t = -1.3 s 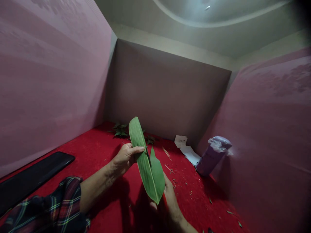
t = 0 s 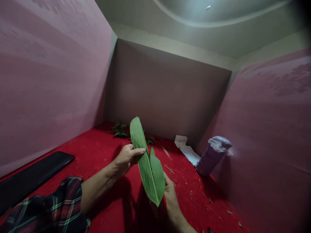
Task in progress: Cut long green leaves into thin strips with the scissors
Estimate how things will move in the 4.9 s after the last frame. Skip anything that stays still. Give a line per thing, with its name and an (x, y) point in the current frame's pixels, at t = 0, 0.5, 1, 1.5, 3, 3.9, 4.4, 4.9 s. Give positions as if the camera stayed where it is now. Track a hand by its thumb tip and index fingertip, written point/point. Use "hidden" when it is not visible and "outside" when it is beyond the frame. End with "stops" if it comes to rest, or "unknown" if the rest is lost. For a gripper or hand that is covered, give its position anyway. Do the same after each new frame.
long green leaf: (146, 165) (147, 168) (148, 168) (148, 169) (148, 171) (148, 171) (148, 174) (148, 175)
right hand: (147, 184)/(150, 176) (149, 176)/(150, 176) (150, 178)/(152, 177) stops

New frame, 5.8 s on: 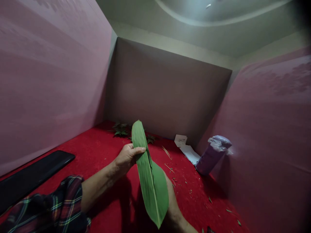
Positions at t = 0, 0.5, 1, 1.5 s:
right hand: (151, 175)/(152, 175) (152, 177)/(153, 176) (151, 176)/(151, 177) (156, 170)/(152, 178)

